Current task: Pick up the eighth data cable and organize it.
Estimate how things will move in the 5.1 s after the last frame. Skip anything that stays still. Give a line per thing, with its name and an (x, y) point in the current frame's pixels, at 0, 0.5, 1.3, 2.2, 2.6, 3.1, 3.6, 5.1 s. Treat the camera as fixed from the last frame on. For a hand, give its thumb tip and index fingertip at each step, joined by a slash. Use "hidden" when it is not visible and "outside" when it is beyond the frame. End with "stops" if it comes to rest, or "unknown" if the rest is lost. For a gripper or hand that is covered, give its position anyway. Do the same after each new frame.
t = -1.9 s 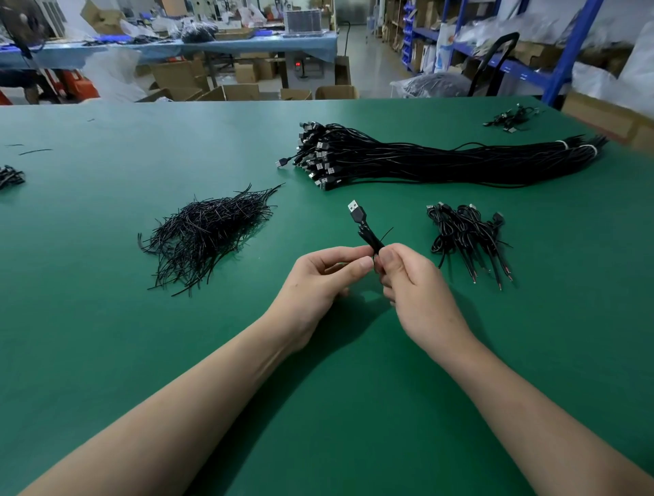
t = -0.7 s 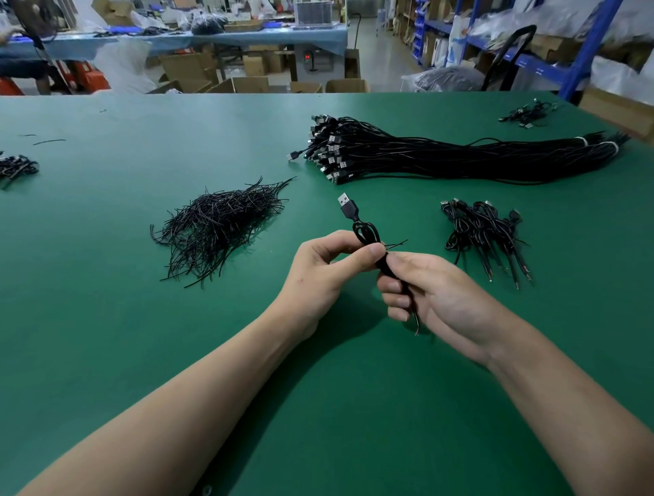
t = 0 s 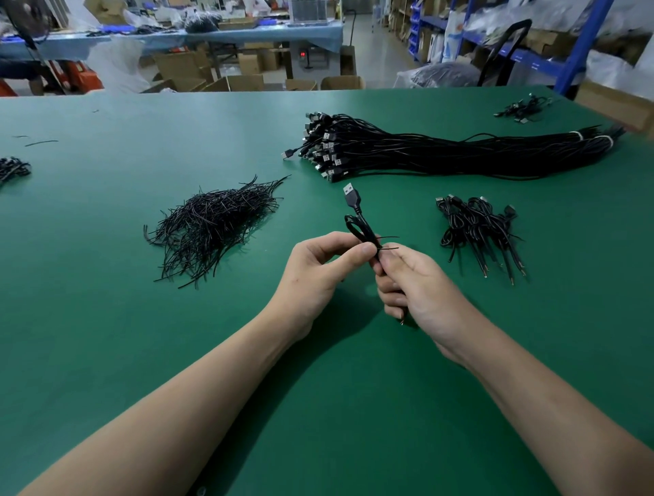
black USB data cable: (374, 248) (370, 241) (374, 259) (373, 271) (375, 267) (373, 253) (376, 260) (367, 256)
black twist tie: (383, 243) (387, 239) (383, 248) (382, 274) (382, 273) (384, 254) (386, 253) (377, 251)
left hand: (367, 250)/(372, 259) (371, 248)/(379, 255) (372, 247)/(388, 255) (382, 273)/(363, 283) (380, 272)/(370, 273) (376, 253)/(354, 220) (372, 262)/(374, 243) (365, 239)/(353, 228)
right hand: (379, 252)/(380, 275) (378, 250)/(369, 272) (388, 243)/(386, 248) (380, 272)/(376, 287) (383, 271)/(380, 277) (382, 254)/(383, 265) (384, 259)/(386, 269) (381, 253)/(385, 263)

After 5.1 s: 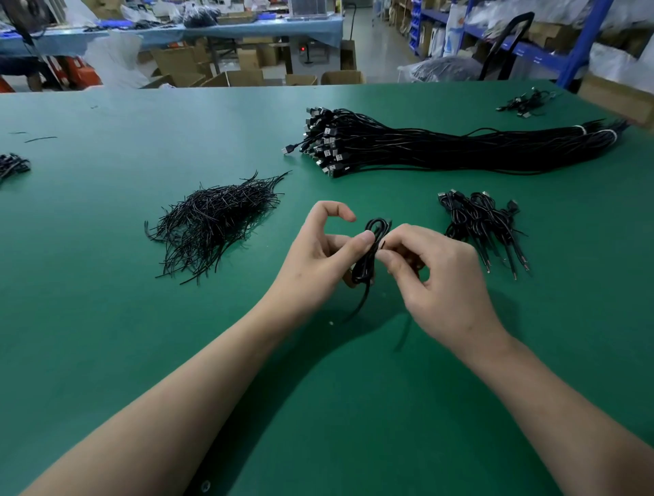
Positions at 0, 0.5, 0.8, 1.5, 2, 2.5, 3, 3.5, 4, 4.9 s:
black USB data cable: (369, 253) (384, 253) (374, 255) (374, 260) (376, 258) (367, 259) (368, 254) (373, 253) (370, 261) (372, 259)
left hand: (367, 235)/(354, 224) (371, 254)/(375, 246) (372, 246)/(370, 240) (369, 250)/(381, 237) (368, 257)/(366, 251) (370, 248)/(362, 271) (370, 241)/(366, 243) (364, 258)/(379, 237) (372, 249)/(366, 277) (373, 248)/(369, 247)

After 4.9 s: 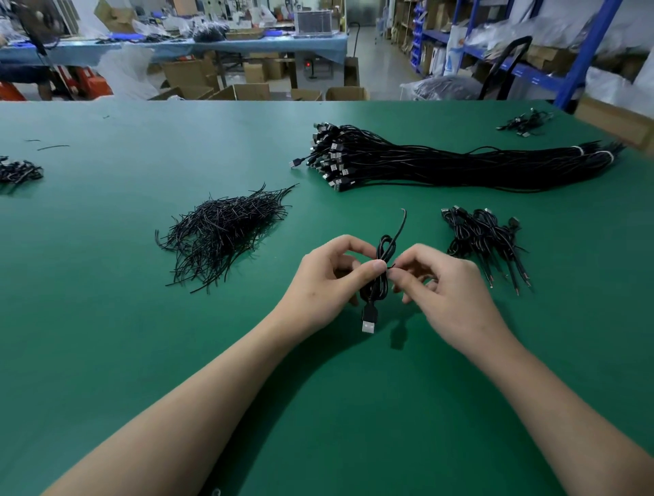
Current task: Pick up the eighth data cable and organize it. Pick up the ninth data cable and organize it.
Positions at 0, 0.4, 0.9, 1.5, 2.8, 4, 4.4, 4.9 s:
black USB data cable: (379, 272) (385, 270) (378, 277) (378, 280) (486, 209) (482, 233) stops
black USB data cable: hidden hidden hidden hidden hidden hidden (386, 179) (409, 186)
black twist tie: (389, 267) (395, 264) (385, 275) (387, 289) hidden hidden hidden hidden
left hand: (381, 261)/(377, 260) (376, 272)/(384, 258) (381, 267)/(373, 288) (386, 267)/(379, 294) (369, 253)/(386, 247) (347, 187)/(339, 188) (347, 177)/(345, 188) (347, 194)/(346, 204)
right hand: (388, 273)/(392, 278) (398, 267)/(398, 281) (386, 276)/(394, 284) (396, 252)/(403, 254) (477, 211)/(491, 199) (376, 243)/(380, 246) (380, 242)/(382, 248) (392, 246)/(389, 239)

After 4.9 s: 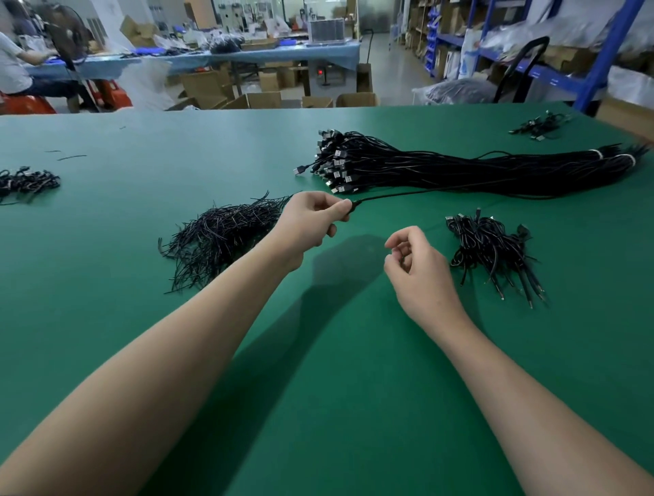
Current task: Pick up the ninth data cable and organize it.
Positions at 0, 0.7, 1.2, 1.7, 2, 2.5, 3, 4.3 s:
black USB data cable: (409, 193) (413, 228) (337, 247) (326, 245) (325, 275) (328, 272) (344, 264) (383, 236)
left hand: (345, 202)/(344, 212) (360, 273)/(354, 278) (324, 259)/(330, 209) (322, 228)/(323, 238) (339, 281)/(349, 267) (340, 274)/(326, 288) (342, 259)/(341, 275) (362, 263)/(367, 256)
right hand: (391, 256)/(387, 248) (399, 231)/(382, 246) (294, 289)/(294, 312) (371, 271)/(367, 293) (373, 277)/(361, 293) (377, 309)/(360, 331) (372, 297)/(350, 315) (377, 190)/(348, 191)

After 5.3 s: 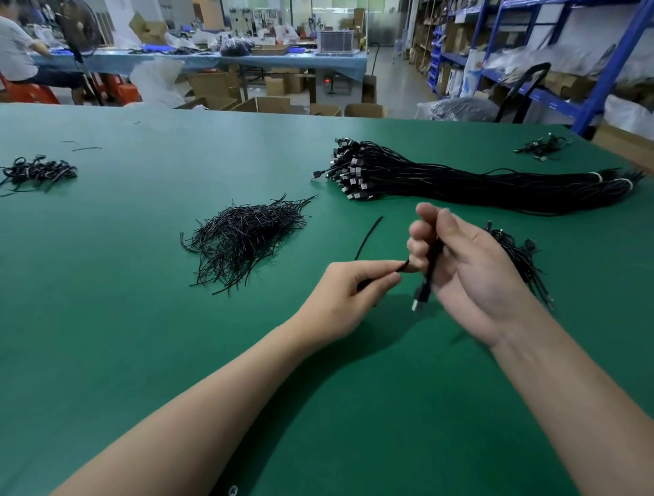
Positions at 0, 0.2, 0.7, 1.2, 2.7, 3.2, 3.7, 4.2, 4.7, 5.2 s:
black USB data cable: (429, 261) (431, 245) (404, 289) (427, 286) (426, 308) (409, 314) (396, 300) (408, 300) (402, 291) (420, 324)
left hand: (394, 275)/(413, 265) (400, 280)/(408, 280) (395, 271)/(384, 266) (397, 285)/(403, 302) (395, 287)/(399, 280) (390, 291)/(391, 292) (381, 283)/(382, 287) (381, 273)/(380, 279) (380, 289)/(386, 267) (408, 319)/(390, 312)
right hand: (438, 213)/(413, 216) (431, 203)/(405, 211) (393, 264)/(384, 307) (433, 242)/(409, 255) (402, 290)/(419, 318) (391, 296)/(391, 326) (392, 286)/(397, 296) (409, 278)/(381, 314) (400, 288)/(417, 311) (406, 312)/(416, 340)

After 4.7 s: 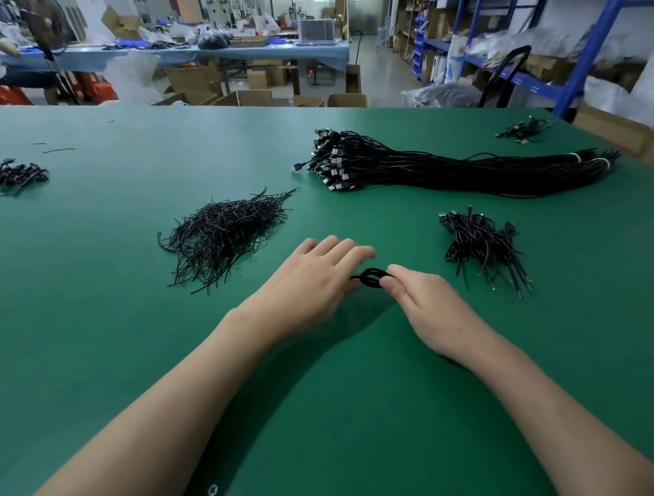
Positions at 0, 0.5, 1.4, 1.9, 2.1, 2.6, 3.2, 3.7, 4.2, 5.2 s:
black USB data cable: (382, 279) (401, 311) (380, 264) (390, 269) (374, 277) (371, 294) (376, 300) (378, 293) (372, 286) (385, 264)
left hand: (360, 278)/(366, 256) (390, 306)/(372, 301) (384, 261)/(378, 292) (382, 252)/(377, 283) (360, 236)/(373, 236) (356, 237)/(363, 244) (369, 263)/(382, 275) (374, 251)/(376, 275) (368, 248)/(366, 268) (235, 252)/(233, 246)
right hand: (379, 276)/(398, 298) (387, 299)/(397, 327) (383, 258)/(363, 266) (392, 255)/(373, 263) (369, 266)/(359, 280) (360, 278)/(357, 300) (362, 281)/(353, 299) (366, 272)/(355, 290) (365, 272)/(359, 297) (386, 263)/(382, 286)

